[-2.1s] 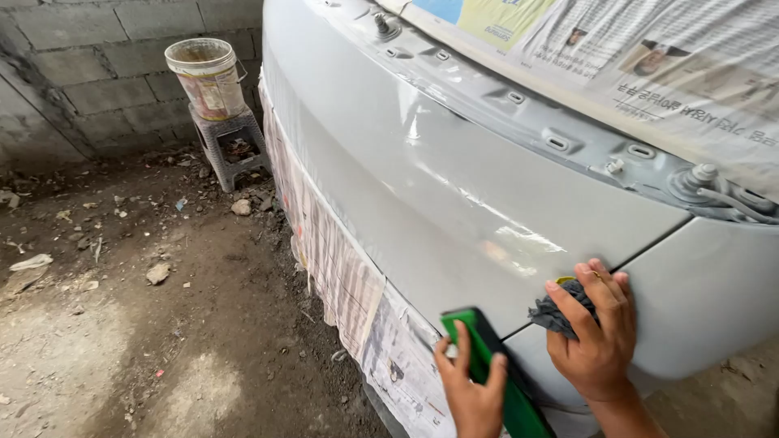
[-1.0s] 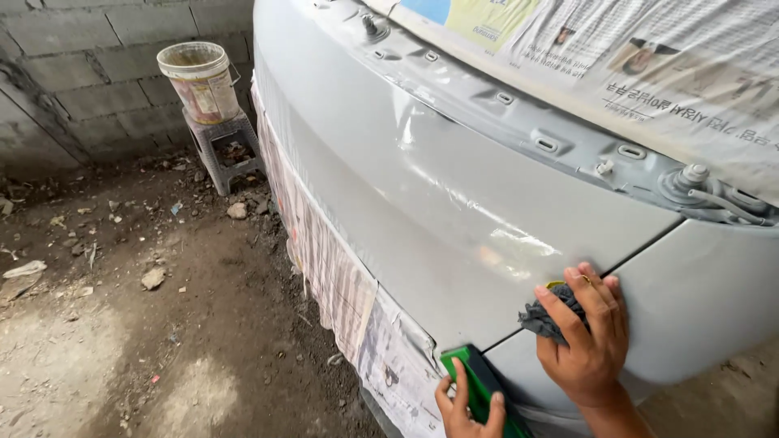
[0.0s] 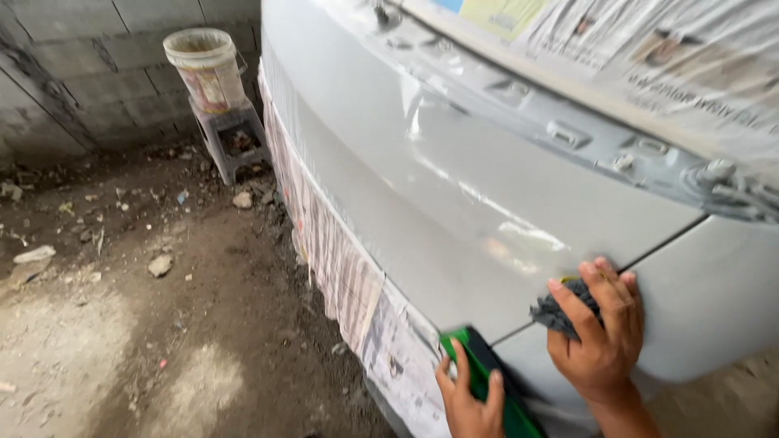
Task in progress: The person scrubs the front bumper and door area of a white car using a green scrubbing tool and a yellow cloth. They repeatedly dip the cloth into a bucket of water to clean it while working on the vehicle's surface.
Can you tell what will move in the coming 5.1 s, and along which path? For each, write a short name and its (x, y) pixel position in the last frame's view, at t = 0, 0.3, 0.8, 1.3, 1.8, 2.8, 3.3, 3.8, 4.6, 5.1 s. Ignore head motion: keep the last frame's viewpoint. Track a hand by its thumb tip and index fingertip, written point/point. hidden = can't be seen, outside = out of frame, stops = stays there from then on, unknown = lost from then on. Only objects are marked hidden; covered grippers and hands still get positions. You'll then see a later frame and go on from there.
green sanding block: (497, 387) (492, 392) (503, 410) (491, 403) (492, 399) (499, 401) (498, 401) (487, 374) (450, 330) (466, 351)
yellow and gray cloth: (561, 308) (559, 311) (561, 311) (562, 314) (561, 309) (513, 310) (508, 303) stops
left hand: (497, 376)/(455, 340) (488, 378)/(447, 344) (514, 418)/(474, 375) (485, 389)/(443, 350) (487, 386)/(445, 354) (495, 388)/(449, 348) (500, 399)/(454, 357) (480, 351)/(435, 312) (434, 302)/(396, 282) (462, 338)/(424, 307)
right hand: (564, 302)/(555, 284) (563, 307)/(552, 287) (557, 302)/(552, 287) (560, 305)/(552, 292) (558, 303)/(552, 288) (498, 322)/(479, 298) (493, 315)/(477, 292) (491, 312)/(478, 290) (492, 305)/(478, 284) (490, 306)/(477, 284)

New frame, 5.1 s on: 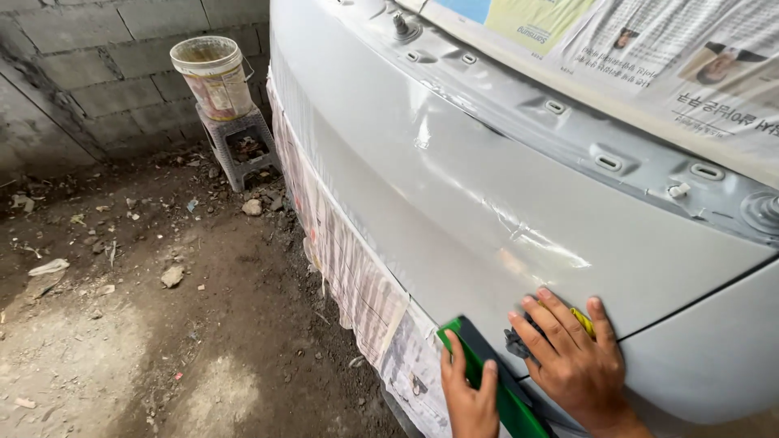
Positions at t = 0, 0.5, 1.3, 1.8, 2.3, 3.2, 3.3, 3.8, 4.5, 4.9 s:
green sanding block: (497, 377) (464, 345) (476, 358) (470, 359) (460, 347) (439, 303) (446, 313) (432, 300) (410, 282) (403, 272)
yellow and gray cloth: (545, 332) (544, 333) (545, 332) (542, 333) (541, 333) (456, 272) (451, 263) stops
left hand: (492, 363)/(451, 330) (447, 313)/(409, 292) (462, 328)/(422, 299) (450, 323)/(419, 305) (438, 312)/(409, 299) (428, 280)/(399, 269) (432, 289)/(402, 275) (421, 278)/(396, 265) (395, 251)/(373, 244) (391, 251)/(368, 244)
right hand: (525, 335)/(511, 312) (525, 338)/(513, 316) (526, 336)/(513, 315) (527, 336)/(510, 312) (525, 333)/(510, 313) (449, 281)/(436, 257) (444, 274)/(430, 250) (437, 272)/(429, 247) (436, 266)/(424, 247) (442, 266)/(427, 246)

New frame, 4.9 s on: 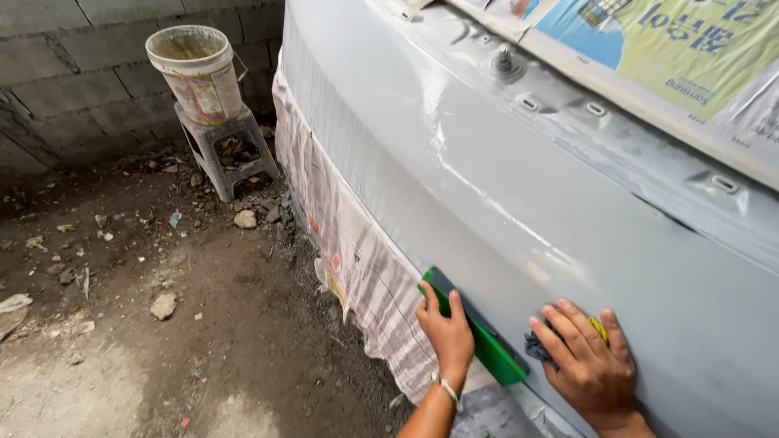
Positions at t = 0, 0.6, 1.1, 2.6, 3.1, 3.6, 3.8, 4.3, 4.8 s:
green sanding block: (477, 328) (482, 335) (477, 318) (457, 309) (442, 289) (435, 283) (392, 224) (394, 199) (419, 234)
yellow and gray cloth: (561, 339) (555, 339) (530, 309) (484, 257) (475, 256) (411, 202) (408, 196) (402, 182) (398, 164)
left hand: (462, 305)/(428, 292) (464, 297)/(429, 285) (459, 284)/(424, 271) (439, 277)/(408, 264) (431, 265)/(399, 251) (423, 254)/(392, 237) (380, 197)/(355, 188) (383, 175)/(359, 167) (417, 211)/(390, 192)
right hand: (553, 342)/(535, 320) (549, 341)/(532, 319) (516, 321)/(494, 301) (465, 251)/(481, 253) (458, 249)/(473, 248) (408, 218)/(405, 194) (385, 184)/(393, 184) (398, 187)/(402, 178) (382, 162)/(395, 162)

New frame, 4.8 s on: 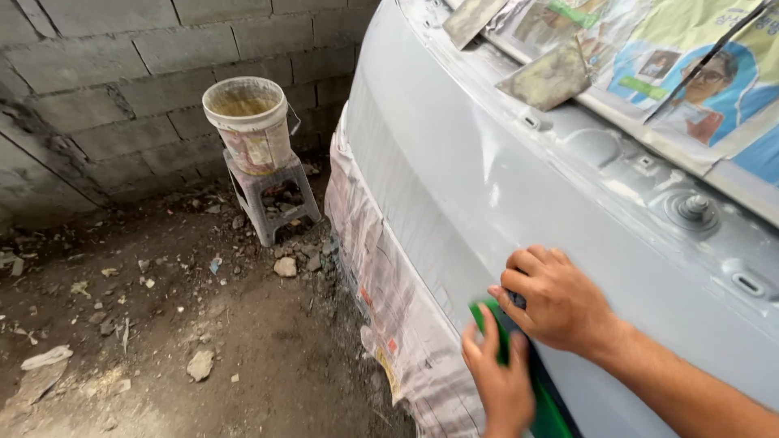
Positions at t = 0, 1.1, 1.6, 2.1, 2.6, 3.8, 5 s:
green sanding block: (526, 371) (494, 368) (524, 412) (492, 363) (472, 298) (432, 235) (446, 282)
yellow and gray cloth: (516, 298) (502, 295) (503, 297) (496, 301) hidden (448, 206) (441, 207)
left hand: (521, 337)/(484, 306) (475, 336)/(443, 318) (512, 383)/(477, 357) (479, 329)/(445, 307) (458, 255)/(429, 235) (426, 207)/(410, 192) (438, 252)/(416, 232)
right hand: (495, 293)/(511, 292) (488, 296)/(507, 292) (487, 295)/(509, 292) (484, 297)/(503, 293) (442, 235)/(452, 231) (431, 201)/(448, 203) (423, 202)/(439, 205)

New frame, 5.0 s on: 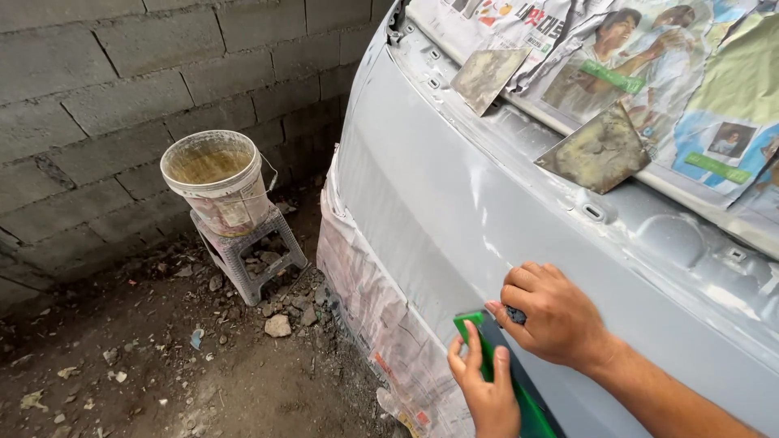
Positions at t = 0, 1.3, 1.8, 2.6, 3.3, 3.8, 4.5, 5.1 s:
green sanding block: (512, 378) (517, 400) (513, 402) outside outside (494, 383) (482, 365) (469, 340)
left hand: (494, 340)/(461, 313) (493, 361)/(461, 340) (488, 363)/(454, 344) outside/(512, 400) outside/(516, 405) (482, 352)/(446, 326) (464, 329)/(432, 309) (453, 304)/(424, 286)
right hand: (491, 308)/(510, 309) (493, 310)/(516, 310) (495, 306)/(519, 309) (497, 299)/(522, 302) (499, 302)/(525, 304) (499, 309)/(524, 311) (500, 315)/(520, 314) (443, 286)/(451, 284)

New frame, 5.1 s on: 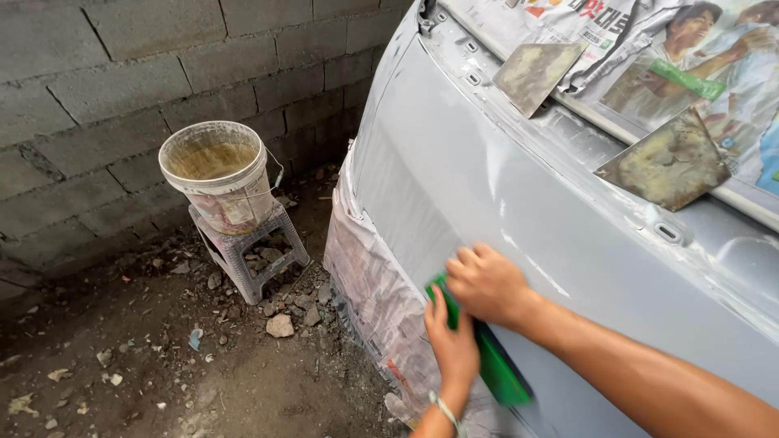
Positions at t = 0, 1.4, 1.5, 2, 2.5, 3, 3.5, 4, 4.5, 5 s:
green sanding block: (482, 343) (481, 307) (453, 267) (471, 295) (458, 280) (446, 280) (457, 322) (459, 336) (447, 314) (451, 321)
yellow and gray cloth: hidden (469, 224) (467, 216) (455, 208) (443, 212) (439, 208) stops
left hand: (466, 306)/(434, 285) (473, 270)/(441, 247) (440, 228)/(412, 212) (475, 276)/(443, 248) (449, 249)/(420, 228) (437, 250)/(409, 231) (449, 297)/(417, 275) (455, 322)/(423, 297) (435, 287)/(404, 268) (439, 289)/(412, 266)
right hand: (460, 288)/(467, 286) (470, 223)/(465, 198) (469, 217)/(464, 192) (455, 212)/(450, 191) (446, 220)/(439, 195) (446, 218)/(437, 196) (444, 218)/(435, 196) (439, 216)/(433, 197) stops

